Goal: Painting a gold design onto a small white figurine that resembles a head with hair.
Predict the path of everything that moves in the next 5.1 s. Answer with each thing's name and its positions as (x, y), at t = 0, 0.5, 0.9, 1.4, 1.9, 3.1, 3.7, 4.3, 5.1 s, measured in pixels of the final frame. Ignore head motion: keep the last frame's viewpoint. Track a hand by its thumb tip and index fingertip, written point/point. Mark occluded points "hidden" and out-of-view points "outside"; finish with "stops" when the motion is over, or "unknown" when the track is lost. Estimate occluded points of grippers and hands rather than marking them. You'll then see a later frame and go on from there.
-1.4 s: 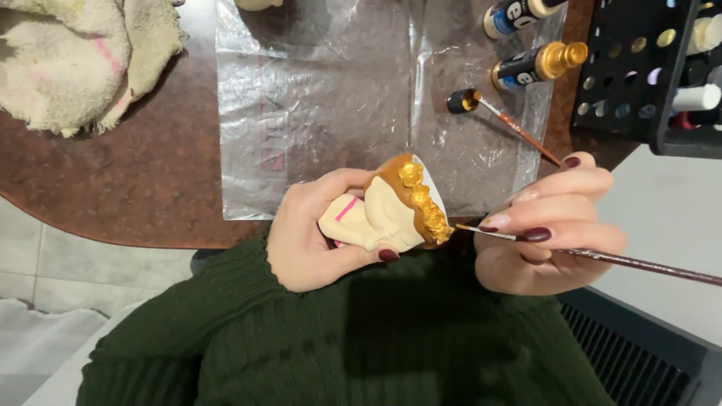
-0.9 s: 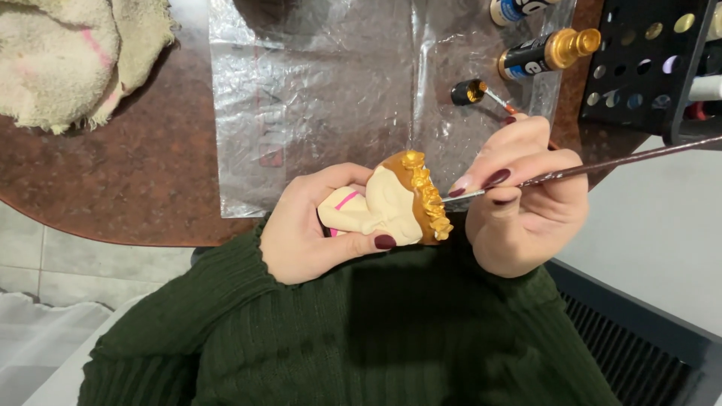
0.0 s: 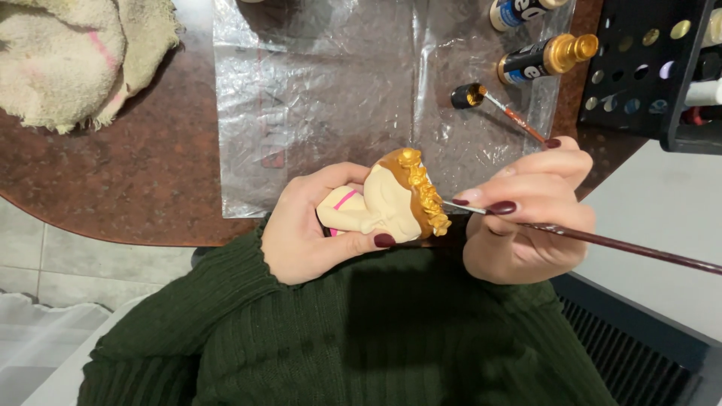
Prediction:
small head-shaped figurine pot with gold flower crown and pink stripe: (386, 201) (385, 200) (379, 189) (377, 186) (379, 186) (384, 199) (386, 185) stops
long thin maroon paintbrush: (587, 237) (587, 237) (586, 218) (579, 245) (585, 255) outside (711, 45) (713, 66) (582, 196)
left hand: (384, 244)/(385, 188) (387, 243)/(385, 188) (380, 229)/(370, 163) (387, 225)/(367, 155) (380, 227)/(368, 157) (378, 237)/(381, 188) (380, 215)/(383, 174) (382, 215)/(385, 174) (376, 213)/(383, 182)
right hand: (493, 214)/(513, 196) (502, 218)/(518, 206) (515, 216)/(533, 201) (476, 223)/(504, 206) (486, 217)/(513, 203) outside (645, 12)/(643, 26) (631, 22)/(634, 28) (517, 205)/(518, 185)

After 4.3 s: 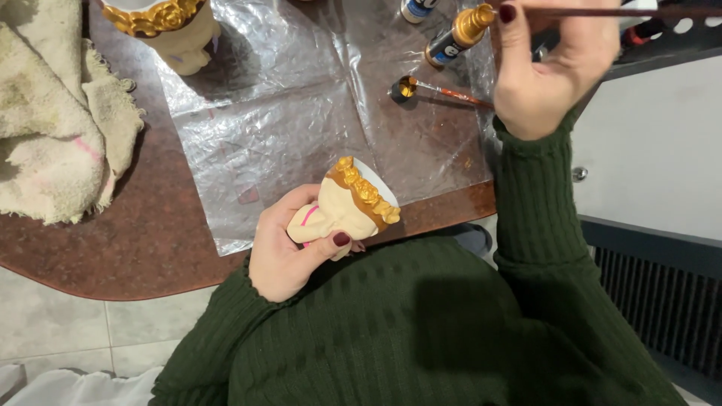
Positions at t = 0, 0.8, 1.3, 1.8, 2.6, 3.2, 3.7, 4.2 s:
small head-shaped figurine pot with gold flower crown and pink stripe: (345, 206) (340, 208) (358, 230) (349, 217) (348, 218) (323, 199) (312, 185) (306, 185)
long thin maroon paintbrush: (604, 12) (494, 179) (488, 183) (487, 188) (481, 212) (619, 78) (571, 79) (599, 41)
left hand: (344, 237)/(345, 198) (335, 237)/(342, 207) (337, 239)/(369, 228) (349, 250)/(348, 210) (346, 253)/(348, 211) (340, 230)/(310, 187) (321, 218)/(297, 174) (316, 215)/(300, 174)
right hand: (508, 0)/(518, 2) (436, 202)/(444, 182) (426, 204)/(443, 184) (416, 216)/(431, 185) (405, 218)/(432, 190) (608, 64)/(607, 75) (474, 74)/(483, 74) (524, 10)/(533, 14)

